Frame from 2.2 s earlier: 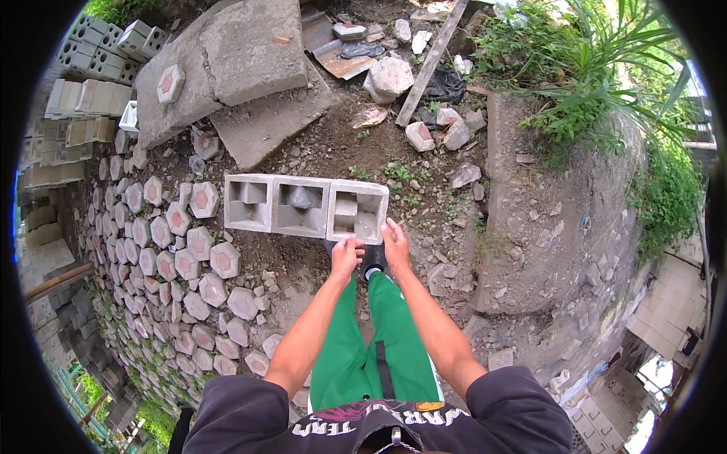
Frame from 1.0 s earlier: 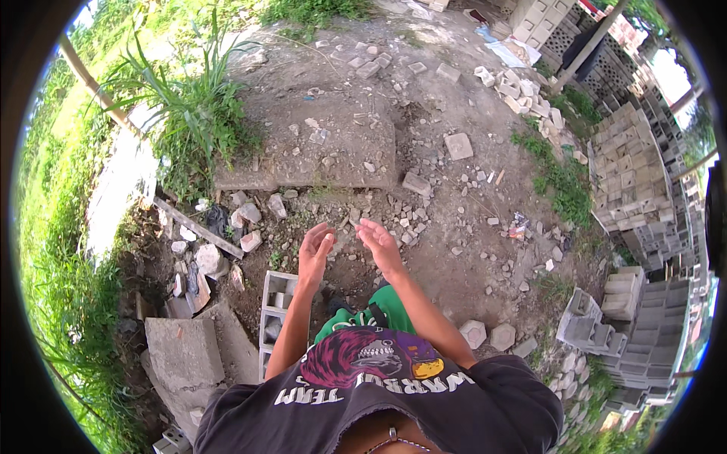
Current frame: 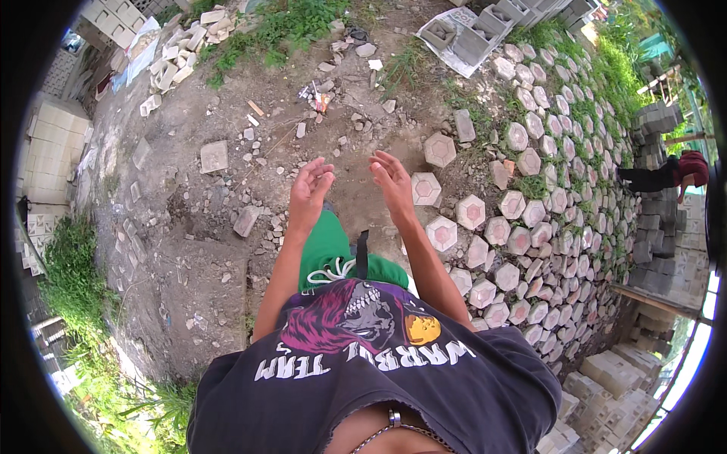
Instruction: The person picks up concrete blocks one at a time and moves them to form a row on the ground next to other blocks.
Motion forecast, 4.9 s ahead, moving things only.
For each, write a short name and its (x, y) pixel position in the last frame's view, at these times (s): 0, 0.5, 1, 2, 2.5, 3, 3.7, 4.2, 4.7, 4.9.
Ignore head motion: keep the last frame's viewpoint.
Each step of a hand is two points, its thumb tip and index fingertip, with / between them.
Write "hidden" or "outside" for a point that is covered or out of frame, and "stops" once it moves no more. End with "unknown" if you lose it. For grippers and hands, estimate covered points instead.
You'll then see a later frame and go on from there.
light gray square concrete vent block: (474, 43) (474, 43) (474, 43) (474, 43) (474, 43) (474, 44) (480, 32) outside outside outside
left hand: (329, 176)/(322, 161) (393, 67)/(392, 61) (443, 34)/(443, 32) (489, 10)/(484, 12) (477, 26)/(475, 22) (468, 35)/(463, 33) (469, 22)/(466, 21) outside outside outside
right hand: (374, 165)/(376, 153) (430, 80)/(434, 79) (475, 55)/(476, 59) (507, 21)/(507, 27) (492, 39)/(497, 45) (484, 47)/(490, 51) (492, 34)/(496, 36) outside/(515, 1) outside outside

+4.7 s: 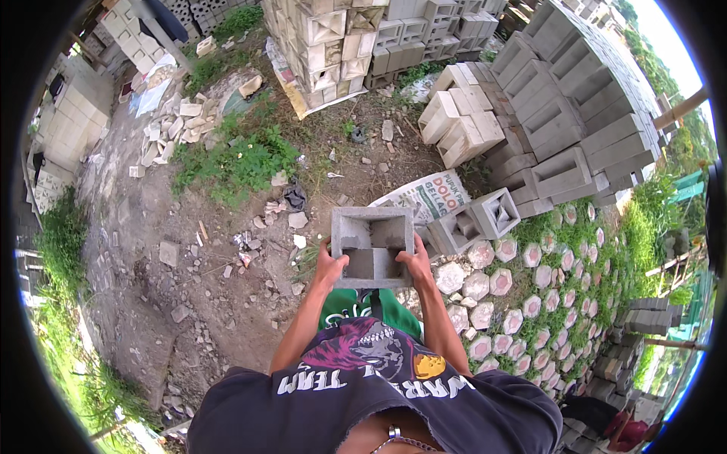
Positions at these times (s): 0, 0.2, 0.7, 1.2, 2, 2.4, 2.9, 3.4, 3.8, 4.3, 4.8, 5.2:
light gray square concrete vent block: (373, 245) (338, 239) (263, 258) (243, 300) (224, 349) (217, 381) (204, 404) (206, 427) (219, 444) outside stops
left hand: (346, 259)/(334, 239) (316, 261)/(300, 245) (259, 288)/(243, 284) (256, 325)/(249, 335) (238, 364)/(241, 374) (230, 394)/(236, 400) (214, 412)/(222, 418) (215, 436)/(224, 440) (228, 453)/outside outside stops
right hand: (399, 259)/(407, 230) (367, 246)/(368, 217) (284, 245)/(274, 225) (244, 277)/(229, 272) (214, 331)/(205, 329) (205, 367)/(198, 363) (192, 393)/(188, 391) (194, 418)/(192, 416) (208, 438)/(205, 432) outside/(217, 453) outside outside

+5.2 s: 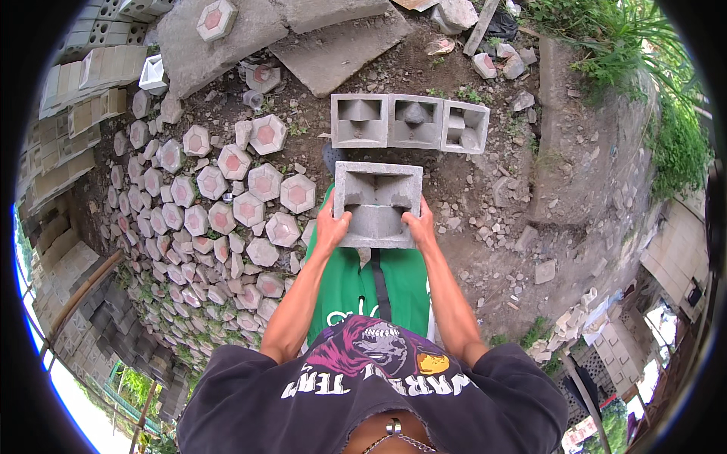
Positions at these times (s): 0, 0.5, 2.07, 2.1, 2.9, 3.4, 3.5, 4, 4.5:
light gray square concrete vent block: (377, 204) (364, 141) (361, 123) stops
left hand: (348, 213)/(339, 189) (338, 159)/(330, 138) (339, 139)/(330, 123) (339, 139)/(330, 124) (338, 136)/(333, 123) (340, 131)/(332, 121) (337, 132)/(329, 122) (348, 165)/(344, 154) (457, 226)/(450, 230)
right hand: (405, 217)/(412, 190) (389, 158)/(396, 140) (385, 137)/(394, 119) (385, 137)/(394, 119) (386, 136)/(394, 115) (385, 132)/(393, 112) (381, 130)/(391, 112) (389, 165)/(396, 154) (466, 265)/(469, 258)

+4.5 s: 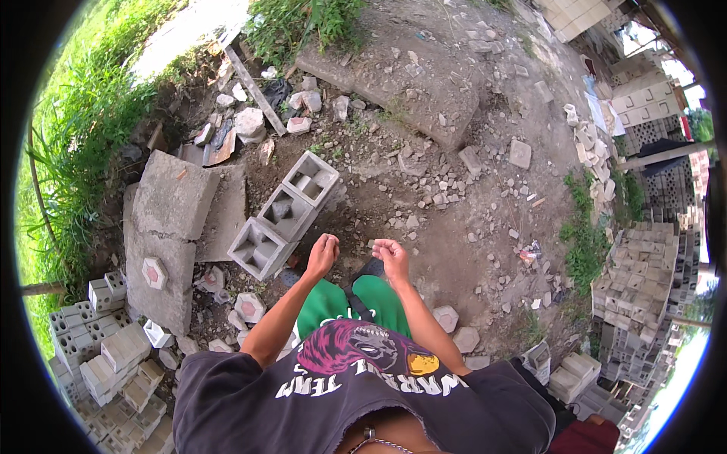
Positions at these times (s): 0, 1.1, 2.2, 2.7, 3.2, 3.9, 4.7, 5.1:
left hand: (335, 239)/(339, 245) (531, 263)/(529, 263) (574, 341)/(572, 341) (574, 363)/(570, 363) (579, 385)/(577, 385) (579, 401)/(576, 400) (561, 409)/(559, 407) (555, 403)/(557, 399)
right hand: (380, 248)/(379, 242) (534, 293)/(535, 291) (561, 361)/(558, 362) (562, 381)/(559, 382) (569, 398)/(565, 399) (565, 417)/(561, 417) (552, 420)/(548, 419) (542, 414)/(536, 417)

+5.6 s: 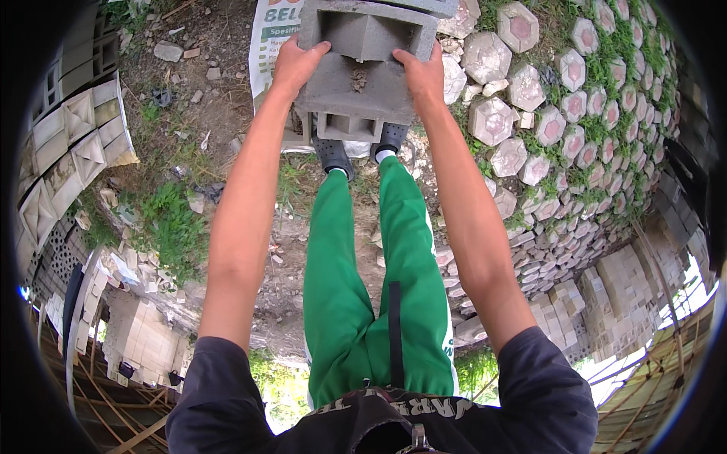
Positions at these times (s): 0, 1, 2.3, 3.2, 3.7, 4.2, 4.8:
dark gray square concrete vent block: (363, 57) (370, 96) (367, 195) (334, 318) (264, 360) (248, 375) (270, 375)
left hand: (325, 43)/(308, 36) (335, 83)/(312, 68) (326, 203)/(313, 173) (277, 331)/(274, 270) (242, 372)/(248, 341) (249, 388)/(248, 369) (286, 389)/(287, 374)
right hand: (397, 52)/(424, 38) (402, 92)/(423, 68) (408, 196)/(428, 150) (401, 373)/(414, 286) (294, 393)/(248, 336) (245, 387)/(217, 360) (250, 379)/(240, 362)

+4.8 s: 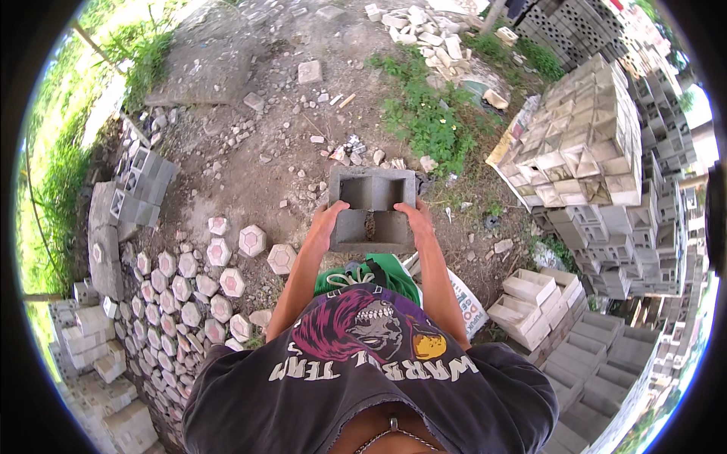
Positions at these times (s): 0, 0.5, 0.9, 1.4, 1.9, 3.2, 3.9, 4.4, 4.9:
dark gray square concrete vent block: (373, 209) (324, 202) (289, 210) (240, 183) (222, 153) (154, 158) (133, 154) (125, 165) (127, 174)
left hand: (346, 206)/(344, 206) (297, 215)/(303, 218) (268, 226)/(278, 227) (223, 198)/(233, 200) (208, 166)/(215, 171) (145, 169)/(152, 172) (127, 164)/(132, 169) (118, 171)/(123, 179) (120, 183)/(125, 190)
right hand: (399, 205)/(403, 195) (342, 181)/(336, 168) (300, 186)/(294, 174) (250, 161)/(250, 156) (232, 135)/(231, 130) (157, 143)/(159, 142) (134, 141)/(137, 140) (128, 152)/(131, 149) (128, 164)/(133, 160)

